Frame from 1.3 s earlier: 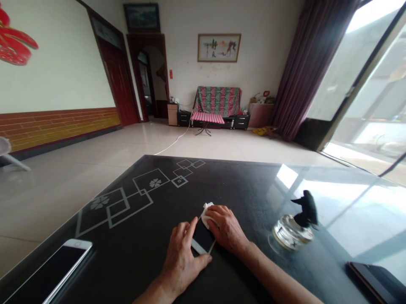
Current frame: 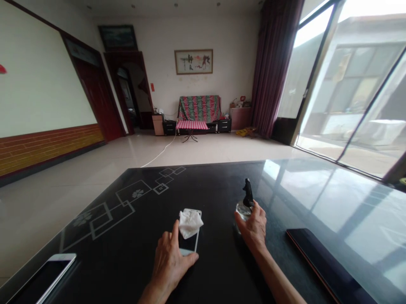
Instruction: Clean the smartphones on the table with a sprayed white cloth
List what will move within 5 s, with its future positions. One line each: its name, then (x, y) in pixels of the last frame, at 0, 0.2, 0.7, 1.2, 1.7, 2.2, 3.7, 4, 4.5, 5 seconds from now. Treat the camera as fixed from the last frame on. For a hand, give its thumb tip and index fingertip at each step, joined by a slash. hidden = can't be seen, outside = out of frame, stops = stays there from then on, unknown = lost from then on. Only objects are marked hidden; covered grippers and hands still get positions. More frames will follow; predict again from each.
white cloth: (190, 223) (190, 223) (190, 223) (190, 223) (190, 223) (190, 223) (190, 223) (190, 223) (184, 218) (195, 208)
clear spray bottle with black nozzle: (245, 208) (224, 200) (191, 185) (186, 185) stops
dark smartphone with reddish case: (324, 264) (324, 264) (324, 264) (324, 264) (324, 264) (311, 254) (227, 197) stops
white smartphone: (188, 236) (189, 233) (190, 235) (187, 231) (189, 231) (189, 231) (189, 231) (189, 231) (186, 230) (188, 228)
left hand: (190, 250)/(176, 221) (189, 249)/(177, 220) (188, 252)/(177, 221) (190, 242)/(177, 219) (228, 241)/(226, 222) (284, 230)/(284, 220) (206, 189)/(209, 183) (176, 204)/(179, 199) (177, 214)/(182, 210) (178, 215)/(183, 207)
right hand: (237, 211)/(250, 200) (220, 203)/(230, 191) (190, 192)/(195, 181) (193, 193)/(194, 183) (238, 212)/(236, 202) (320, 271)/(333, 245) (225, 205)/(234, 197) (222, 204)/(232, 192) (187, 221)/(177, 218) (197, 209)/(191, 207)

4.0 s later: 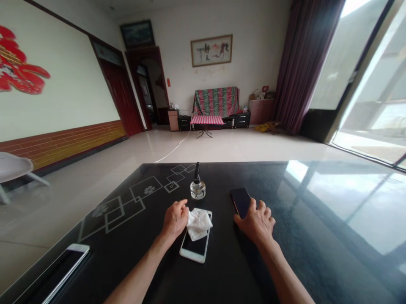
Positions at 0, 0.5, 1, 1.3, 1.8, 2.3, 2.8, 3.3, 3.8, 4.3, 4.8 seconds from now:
white cloth: (199, 224) (192, 223) (206, 212) (203, 221) (193, 224) (200, 214) (199, 214) (190, 234) (192, 217) (195, 222) (200, 217)
white smartphone: (196, 239) (194, 238) (197, 235) (195, 237) (195, 236) (195, 236) (195, 236) (195, 230) (195, 237) stops
left hand: (185, 206)/(188, 201) (185, 217)/(191, 214) (187, 218)/(192, 210) (187, 220)/(192, 209) (186, 219)/(192, 209) (186, 218)/(191, 209) (184, 218)/(191, 208) (184, 217)/(191, 207) (184, 216)/(190, 206) (184, 224)/(189, 206) (195, 256)/(190, 214)
right hand: (237, 211)/(249, 199) (195, 228)/(185, 223) (208, 215)/(200, 211) (205, 227)/(196, 225) (195, 232)/(189, 231) (201, 219)/(196, 218) (200, 220)/(193, 216) (190, 243)/(186, 245) (192, 222)/(188, 223) (195, 226)/(189, 226) (201, 222)/(196, 220)

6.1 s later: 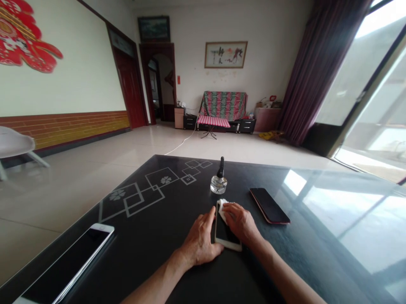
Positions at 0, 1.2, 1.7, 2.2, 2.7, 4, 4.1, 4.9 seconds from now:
white cloth: (223, 209) (219, 221) (219, 204) (227, 232) (230, 212) (220, 213) (220, 211) (220, 224)
white smartphone: (226, 227) (227, 221) (226, 226) (227, 221) (228, 223) (226, 220) (227, 221) (227, 216)
left hand: (219, 247)/(215, 207) (221, 246)/(215, 205) (220, 247)/(215, 205) (221, 245)/(216, 205) (219, 240)/(218, 206) (215, 239)/(214, 207) stops
right hand: (227, 212)/(221, 212) (223, 227)/(215, 225) (222, 207)/(217, 207) (230, 239)/(222, 237) (233, 218)/(227, 217) (225, 218)/(218, 219) (225, 215)/(219, 215) (225, 228)/(218, 226)

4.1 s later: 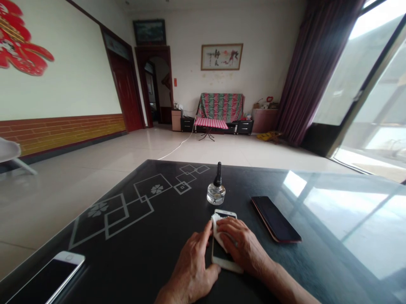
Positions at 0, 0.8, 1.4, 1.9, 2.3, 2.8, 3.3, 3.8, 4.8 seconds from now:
white cloth: (218, 229) (217, 247) (223, 220) (216, 245) (215, 230) (215, 213) (213, 225) (215, 223) (227, 216)
right hand: (223, 234)/(216, 234) (223, 252)/(215, 250) (230, 226)/(220, 218) (225, 251)/(215, 249) (223, 243)/(213, 238) (218, 223)/(210, 217) (219, 236)/(208, 228) (221, 232)/(213, 229) (229, 222)/(225, 217)

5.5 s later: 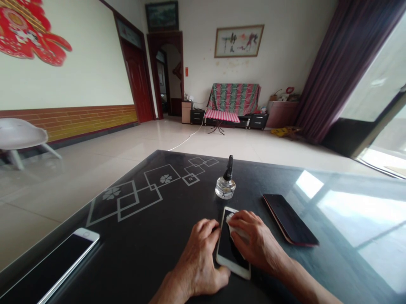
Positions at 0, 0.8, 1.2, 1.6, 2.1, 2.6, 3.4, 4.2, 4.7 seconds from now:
white cloth: (231, 221) (228, 216) (232, 247) (236, 221) (237, 217) (240, 226) (242, 211) (227, 242) (232, 215)
white smartphone: (233, 242) (234, 245) (233, 237) (235, 242) (236, 241) (237, 241) (238, 241) (236, 233) (238, 242)
left hand: (224, 269)/(228, 233) (227, 270)/(227, 239) (229, 269)/(230, 240) (229, 269)/(227, 237) (231, 276)/(228, 225) (231, 279)/(227, 221) (230, 278)/(227, 222) (225, 274)/(230, 228) (226, 274)/(225, 217)
right hand: (235, 232)/(227, 228) (230, 222)/(221, 212) (240, 261)/(223, 240) (238, 229)/(229, 215) (239, 226)/(233, 214) (242, 238)/(236, 225) (243, 216)/(238, 210) (235, 255)/(228, 252) (234, 221)/(228, 216)

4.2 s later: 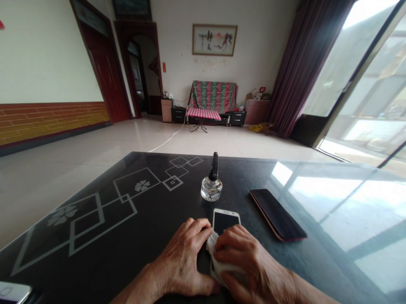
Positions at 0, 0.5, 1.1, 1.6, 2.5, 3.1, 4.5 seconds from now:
white cloth: (217, 256) (221, 219) (222, 241) (222, 223) (235, 265) (233, 212) (224, 210)
white smartphone: (226, 241) (229, 250) (227, 247) (228, 250) (227, 244) stops
left hand: (217, 296)/(219, 235) (218, 295)/(213, 222) (219, 296)/(217, 228) stops
right hand: (227, 270)/(219, 268) (224, 226)/(216, 222) (229, 257)/(225, 255) (225, 230)/(221, 230) (252, 275)/(238, 271) (237, 219)/(232, 221) (226, 213)/(220, 212)

